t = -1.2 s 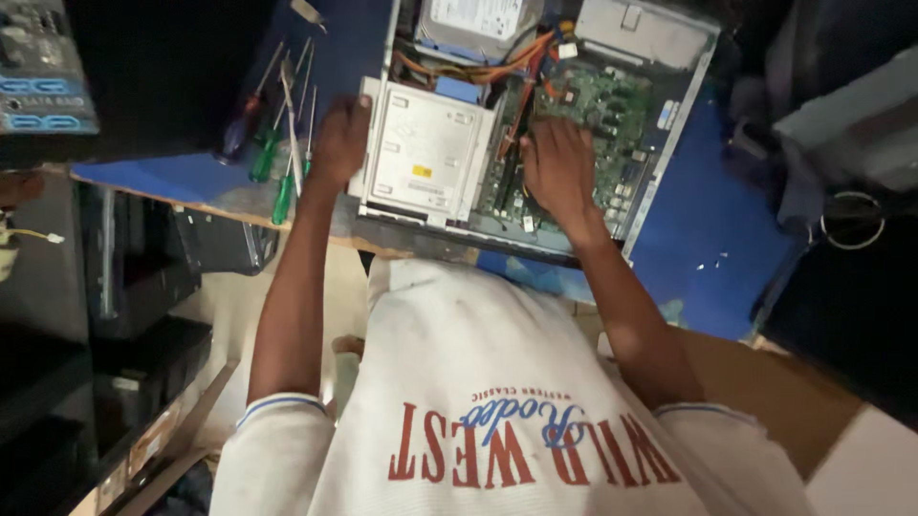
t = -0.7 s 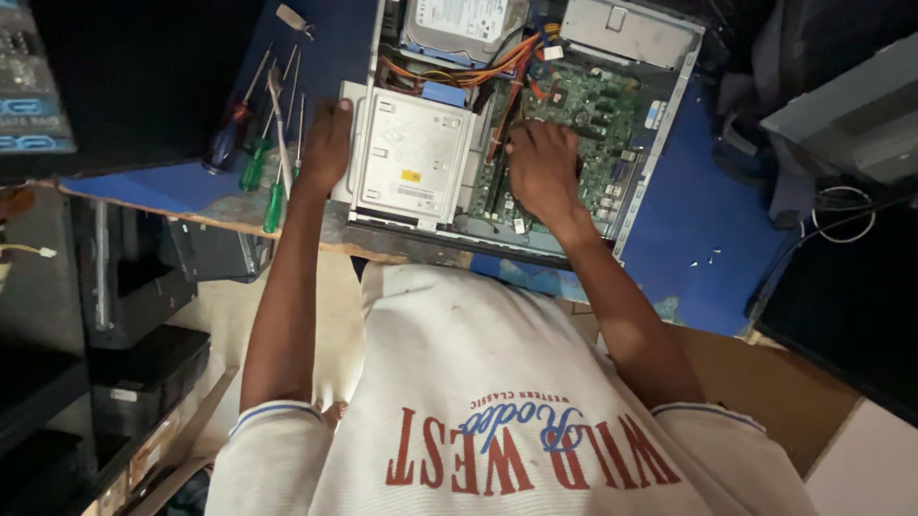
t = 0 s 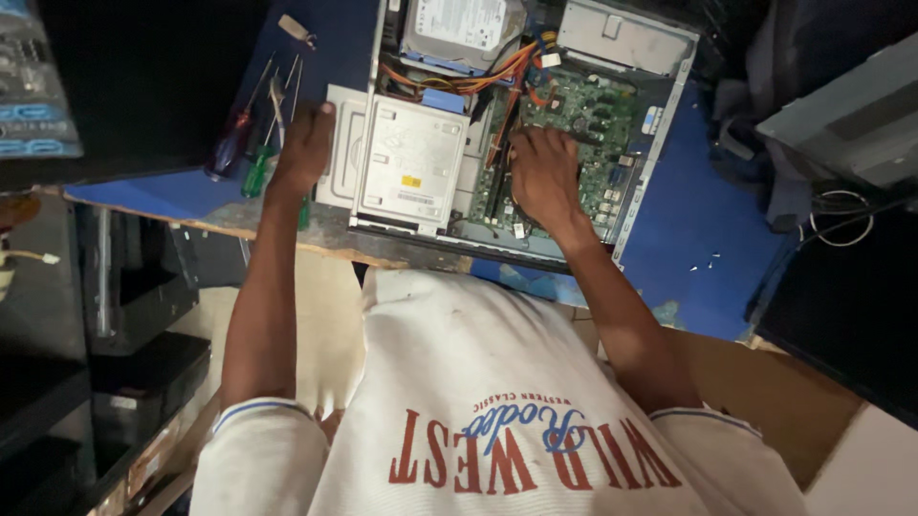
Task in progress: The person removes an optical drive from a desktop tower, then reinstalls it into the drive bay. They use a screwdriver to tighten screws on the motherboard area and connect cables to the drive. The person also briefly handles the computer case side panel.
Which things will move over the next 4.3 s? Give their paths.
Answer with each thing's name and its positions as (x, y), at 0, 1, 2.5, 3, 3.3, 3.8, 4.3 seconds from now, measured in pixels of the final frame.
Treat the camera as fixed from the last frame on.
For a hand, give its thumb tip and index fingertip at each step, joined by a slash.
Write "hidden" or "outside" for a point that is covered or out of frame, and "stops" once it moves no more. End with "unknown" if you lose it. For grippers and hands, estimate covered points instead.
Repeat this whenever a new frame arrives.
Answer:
silver optical drive: (377, 155) (406, 162) (409, 160) (408, 164) (402, 170) stops
gray metal case side panel: (853, 115) (853, 115) hidden hidden hidden (849, 259) (812, 248)
left hand: (334, 91)/(337, 102) (364, 98)/(365, 105) (375, 93)/(372, 103) (371, 111)/(360, 110) (360, 129)/(339, 119) (566, 353)/(599, 297) (548, 319)/(535, 290)

